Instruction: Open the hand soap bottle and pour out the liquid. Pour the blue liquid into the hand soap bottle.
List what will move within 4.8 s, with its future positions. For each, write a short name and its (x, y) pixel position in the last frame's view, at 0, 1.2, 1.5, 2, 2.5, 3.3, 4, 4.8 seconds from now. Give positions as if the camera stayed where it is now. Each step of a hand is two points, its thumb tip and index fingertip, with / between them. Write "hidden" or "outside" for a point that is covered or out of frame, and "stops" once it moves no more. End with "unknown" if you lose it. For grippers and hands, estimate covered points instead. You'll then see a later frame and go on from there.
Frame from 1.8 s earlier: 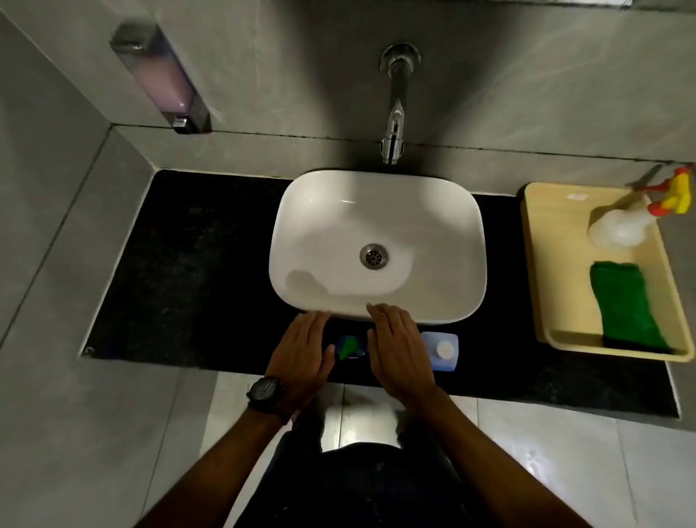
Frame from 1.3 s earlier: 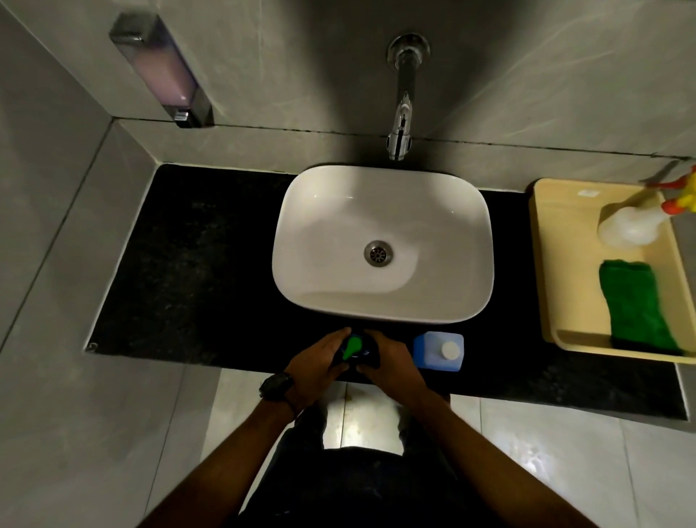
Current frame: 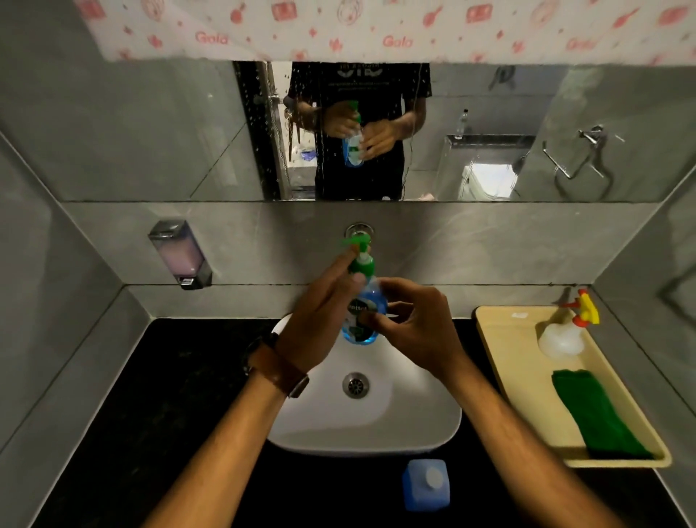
blue hand soap bottle: (363, 314) (352, 391) (334, 476) stops
green pump cap with tube: (361, 255) (243, 338) (225, 463) (249, 472) stops
rectangular blue liquid bottle: (426, 486) (426, 486) (426, 486) (426, 486) (426, 486) (426, 484) (432, 368) (444, 283)
small white screw cap: (434, 477) (434, 477) (434, 477) (434, 477) (434, 477) (434, 477) (438, 330) (477, 215)
left hand: (360, 275)/(368, 246) (247, 345)/(244, 333) (228, 466)/(229, 461) (259, 473)/(260, 476) (259, 477)/(258, 480) (411, 523)/(397, 466) (429, 351)/(427, 315) (448, 219)/(472, 196)
right hand: (361, 312)/(368, 282) (353, 405)/(360, 369) (340, 493)/(345, 455) (346, 505)/(344, 473) (352, 517)/(356, 477) (427, 525)/(438, 465) (418, 389)/(438, 341) (436, 291)/(457, 254)

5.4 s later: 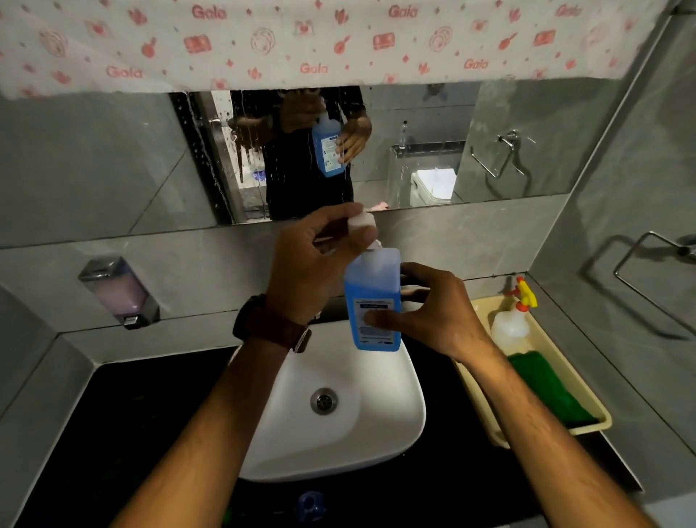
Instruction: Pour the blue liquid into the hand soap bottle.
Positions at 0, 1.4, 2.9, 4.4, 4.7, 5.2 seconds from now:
blue hand soap bottle: (311, 506) (311, 506) (308, 316) (321, 294) stops
rectangular blue liquid bottle: (373, 299) (400, 420) (386, 277) (376, 221) stops
small white screw cap: (362, 224) hidden (351, 433) stops
left hand: (371, 223)/(362, 198) (354, 437)/(358, 434) (328, 326)/(310, 290) (340, 296)/(320, 264) stops
right hand: (367, 306)/(380, 264) (399, 443)/(403, 399) (382, 308)/(398, 247) (388, 233)/(382, 188) stops

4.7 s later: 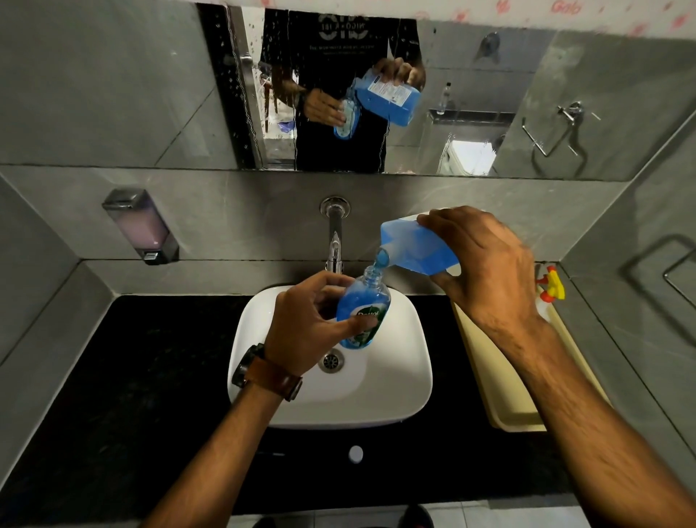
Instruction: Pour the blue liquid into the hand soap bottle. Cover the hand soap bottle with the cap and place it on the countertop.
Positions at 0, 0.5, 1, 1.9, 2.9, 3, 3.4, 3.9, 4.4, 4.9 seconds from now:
blue hand soap bottle: (363, 311) (364, 312) (364, 311) (364, 311) (360, 350) (352, 360) (325, 441) (318, 458) stops
rectangular blue liquid bottle: (419, 246) (419, 244) (420, 243) (421, 243) (421, 318) (420, 332) (421, 411) (407, 431) (399, 441) (399, 441)
left hand: (372, 316)/(356, 280) (373, 316)/(358, 280) (375, 317)/(358, 282) (375, 317)/(356, 282) (368, 360)/(355, 323) (358, 374)/(344, 336) (331, 463)/(320, 426) (320, 484)/(317, 446) (302, 481)/(299, 446) (228, 465)/(240, 439)
right hand: (429, 259)/(430, 215) (431, 257)/(431, 214) (432, 256)/(430, 214) (431, 256)/(432, 212) (415, 341)/(435, 289) (411, 363)/(432, 313) (414, 457)/(429, 406) (405, 475)/(414, 430) (414, 501)/(434, 473) (330, 498)/(344, 458)

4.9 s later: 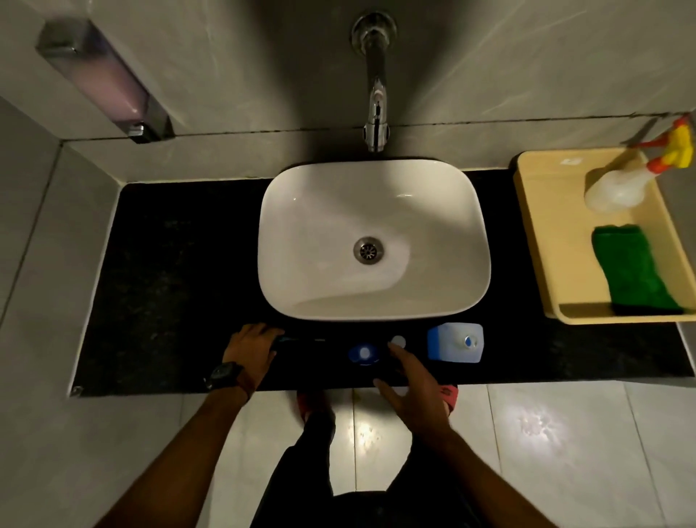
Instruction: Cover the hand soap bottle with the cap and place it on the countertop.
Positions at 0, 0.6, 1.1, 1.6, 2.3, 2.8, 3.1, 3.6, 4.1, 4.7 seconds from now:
blue hand soap bottle: (364, 354) (373, 347) (397, 299) (394, 291) (381, 270) (387, 243) (382, 241) (380, 234) (341, 245) (222, 294)
green pump cap with tube: (271, 346) (272, 357) (278, 323) (304, 310) (364, 248) (388, 211) (386, 203) (382, 202) (327, 223) (204, 279)
left hand: (272, 352)/(280, 329) (282, 369)/(276, 348) (295, 346)/(307, 316) (324, 327)/(335, 296) (392, 278)/(370, 211) (381, 238)/(388, 199) (378, 220)/(370, 169) (383, 230)/(377, 188) (349, 242)/(323, 204) (198, 306)/(203, 291)
right hand: (376, 384)/(388, 349) (357, 364)/(376, 335) (382, 317)/(402, 281) (381, 306)/(398, 274) (360, 287)/(382, 244) (366, 260)/(391, 216) (360, 259)/(386, 215) (362, 252)/(386, 208) (323, 265)/(341, 220) (211, 313)/(218, 274)

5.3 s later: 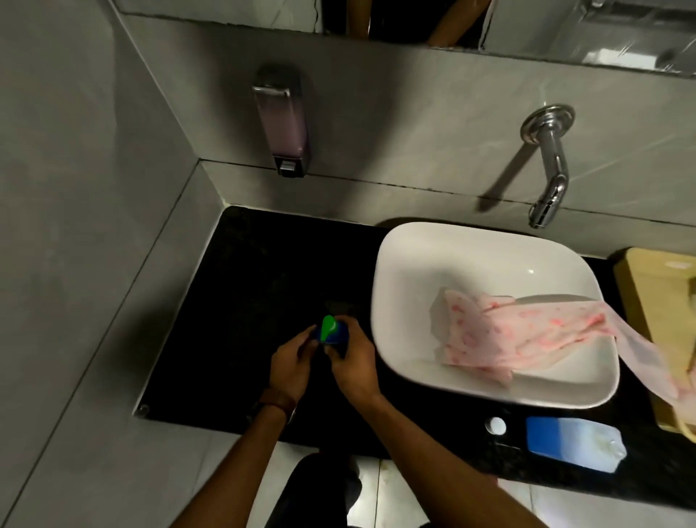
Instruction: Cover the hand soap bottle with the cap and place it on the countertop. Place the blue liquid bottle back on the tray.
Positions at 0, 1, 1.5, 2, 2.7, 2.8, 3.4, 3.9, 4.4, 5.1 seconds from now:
rectangular blue liquid bottle: (574, 443) (574, 443) (574, 443) (583, 444) (590, 447) (592, 446) (606, 448) (616, 447) (606, 452) outside
small white screw cap: (496, 426) (496, 426) (496, 426) (521, 434) (639, 450) (644, 450) (650, 449) (664, 450) (650, 450) outside
left hand: (315, 341)/(317, 326) (361, 405)/(360, 393) (512, 434)/(491, 418) (534, 447)/(520, 434) (647, 471)/(655, 440) (649, 468)/(661, 439) (656, 465)/(658, 430) (688, 474)/(682, 425) (643, 459)/(676, 436) outside
right hand: (330, 349)/(334, 323) (401, 432)/(399, 410) (586, 495)/(592, 483) (576, 471)/(589, 427) (587, 470)/(601, 423) (588, 468)/(603, 421) (598, 472)/(615, 425) (612, 467)/(626, 421) (603, 474)/(623, 423) outside

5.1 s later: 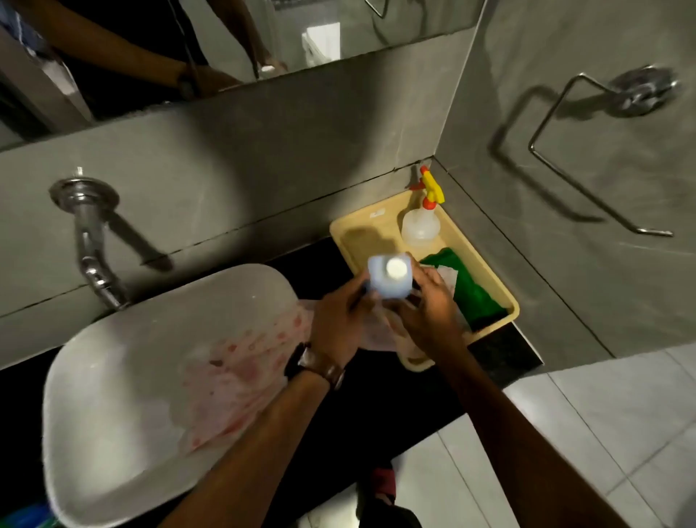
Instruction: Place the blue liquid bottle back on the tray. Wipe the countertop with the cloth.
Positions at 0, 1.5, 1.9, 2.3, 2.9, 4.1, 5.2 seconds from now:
rectangular blue liquid bottle: (390, 278) (360, 223) stops
small white screw cap: (396, 268) (361, 200) stops
green cloth: (470, 290) (470, 290) (451, 272) (451, 272) (384, 383) (185, 523) (227, 502)
pink patterned white cloth: (266, 359) (304, 330) stops
left hand: (379, 291)/(374, 269) (374, 288)/(357, 260) (375, 282)/(357, 260) (389, 279)/(361, 261) (365, 425)/(338, 390) outside/(153, 527) outside
right hand: (385, 297)/(401, 261) (434, 291)/(441, 297) (447, 286)/(455, 274) (464, 268)/(465, 258) (400, 391)/(397, 373) outside/(172, 513) outside/(203, 487)

